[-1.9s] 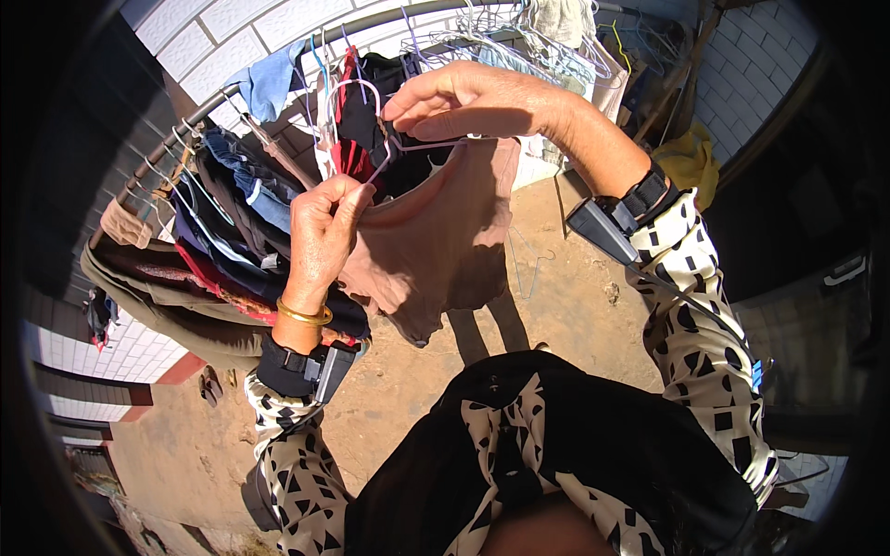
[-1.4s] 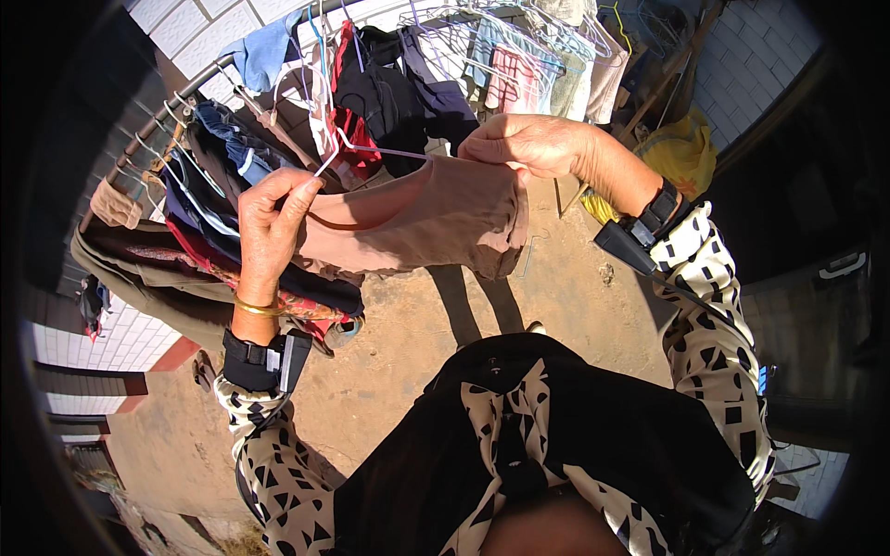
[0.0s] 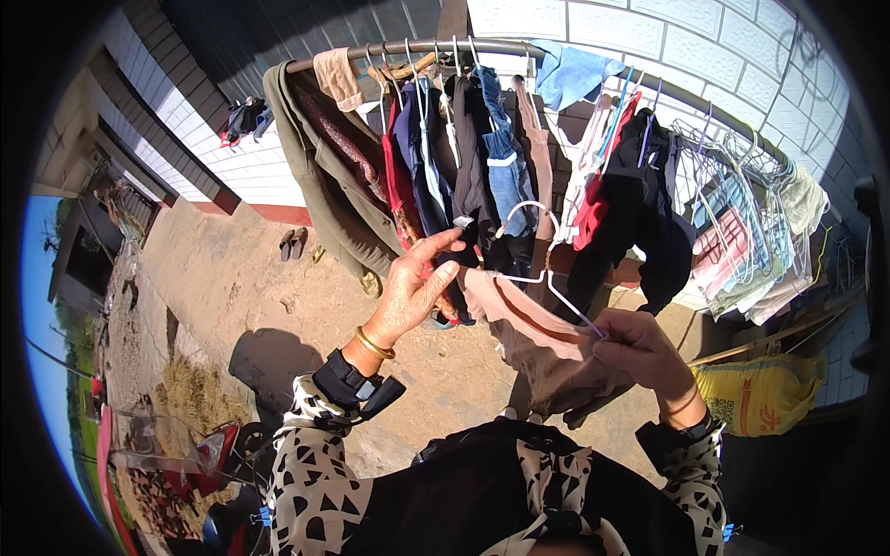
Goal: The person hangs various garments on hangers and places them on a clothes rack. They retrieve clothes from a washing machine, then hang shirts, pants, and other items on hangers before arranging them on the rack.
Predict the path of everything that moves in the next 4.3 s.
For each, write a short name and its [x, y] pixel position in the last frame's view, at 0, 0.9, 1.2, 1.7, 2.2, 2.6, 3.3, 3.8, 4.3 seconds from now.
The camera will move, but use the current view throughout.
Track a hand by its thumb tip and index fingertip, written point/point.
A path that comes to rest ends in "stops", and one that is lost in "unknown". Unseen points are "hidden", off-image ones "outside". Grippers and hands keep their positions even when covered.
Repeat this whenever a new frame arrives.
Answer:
dusty pink underwear on lilac hanger: [545, 347] [351, 218] [328, 164] [364, 161] [387, 147] [396, 155] [361, 166] [354, 167] [359, 158]
bunch of blue, black and mauve garments on hangers: [466, 167] [466, 167] [466, 167] [466, 167] [455, 169] [466, 165] [406, 189] [395, 189] [412, 202]
left hand: [455, 267]/[456, 235] [369, 81]/[380, 81] [349, 79]/[363, 79] [373, 80]/[374, 65] [391, 86]/[395, 62] [397, 68]/[403, 54] [378, 30]/[398, 37] [342, 51]/[364, 47] [358, 61]/[384, 59]
right hand: [597, 349]/[595, 352] [385, 223]/[387, 223] [347, 137]/[351, 146] [356, 117]/[372, 124] [448, 83]/[453, 94] [389, 108]/[414, 103] [366, 121]/[376, 111] [408, 89]/[416, 83] [378, 141]/[386, 129]

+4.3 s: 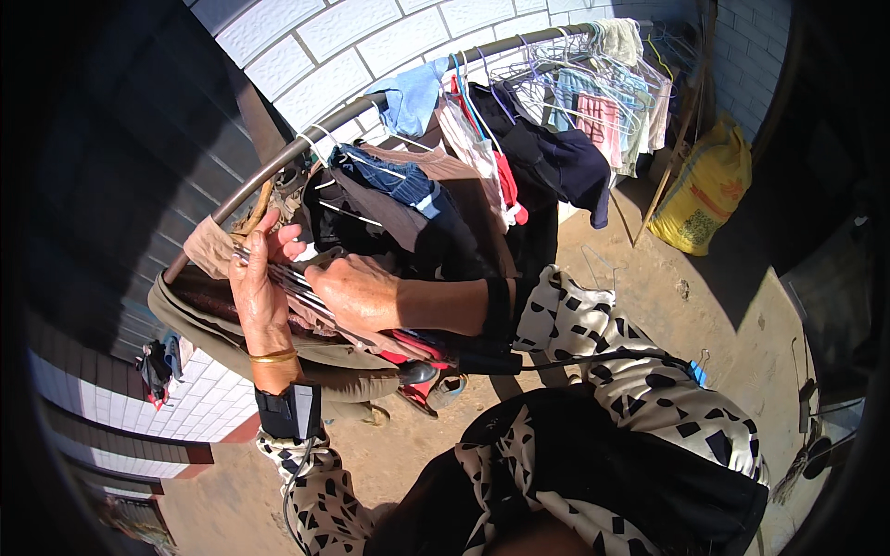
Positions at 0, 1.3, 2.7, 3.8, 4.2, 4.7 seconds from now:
dusty pink underwear on lilac hanger: [334, 328] [344, 408] hidden hidden hidden hidden
bunch of blue, black and mauve garments on hangers: [396, 327] [258, 474] [590, 208] [476, 256] [496, 186] [763, 204]
bunch of pale pink, red and black garments on hangers: [526, 156] [526, 156] [514, 157] [528, 140] [617, 227] [766, 325]
left hand: [253, 234]/[272, 215] [235, 320]/[244, 289] [379, 247]/[372, 240] [355, 255]/[352, 246] [340, 203]/[341, 199] [614, 109]/[604, 106]
right hand: [335, 299]/[331, 282] [355, 198]/[369, 183] [510, 95]/[518, 93] [516, 82]/[523, 88] [645, 189]/[651, 196] [814, 300]/[812, 310]

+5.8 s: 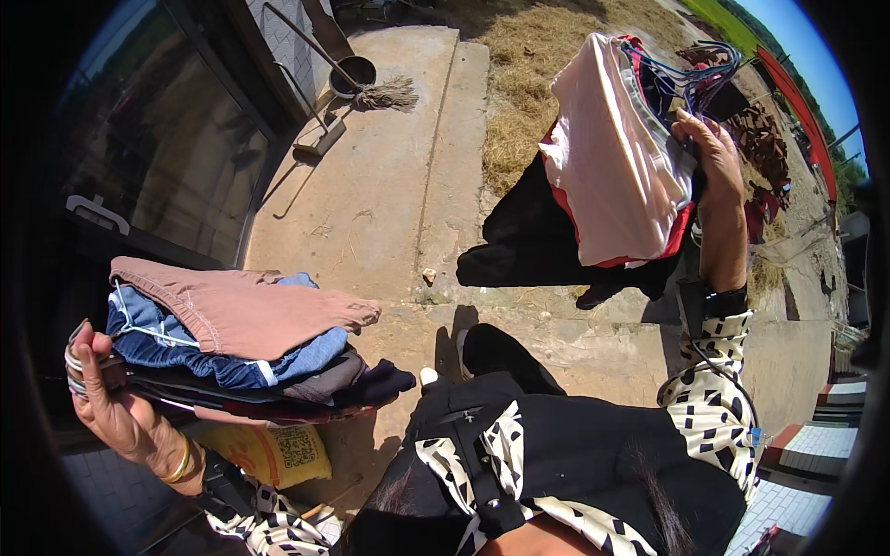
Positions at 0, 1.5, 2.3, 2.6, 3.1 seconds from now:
bunch of blue, black and mauve garments on hangers: [243, 345] outside outside outside outside
bunch of pale pink, red and black garments on hangers: [612, 174] [612, 15] [662, 10] [650, 16] [674, 20]
left hand: [85, 349]/[83, 325] outside outside outside outside
right hand: [686, 115]/[685, 128] [637, 13]/[640, 9] [674, 9]/[676, 8] [667, 9]/[668, 10] [687, 18]/[687, 19]

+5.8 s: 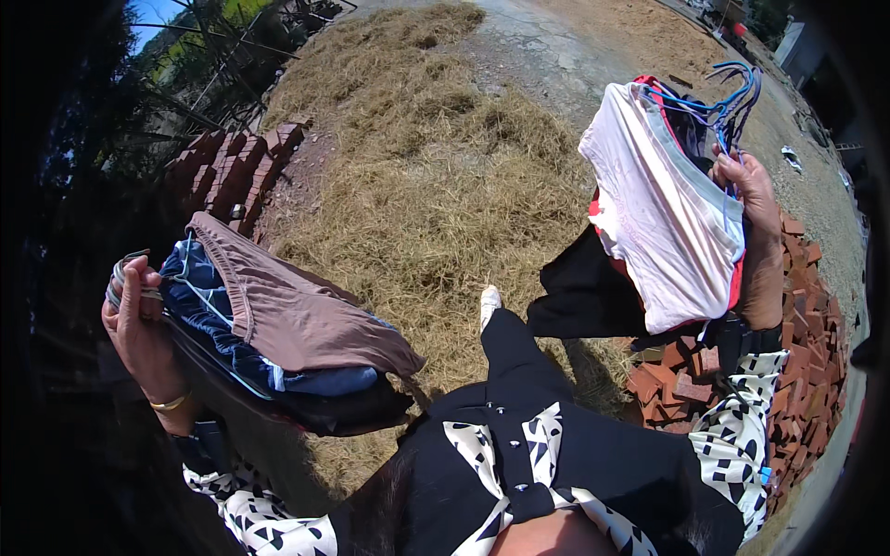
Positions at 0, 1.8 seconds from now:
bunch of blue, black and mauve garments on hangers: [285, 334] outside
bunch of pale pink, red and black garments on hangers: [661, 215] outside
left hand: [127, 267]/[138, 255] outside
right hand: [717, 153]/[709, 151] outside

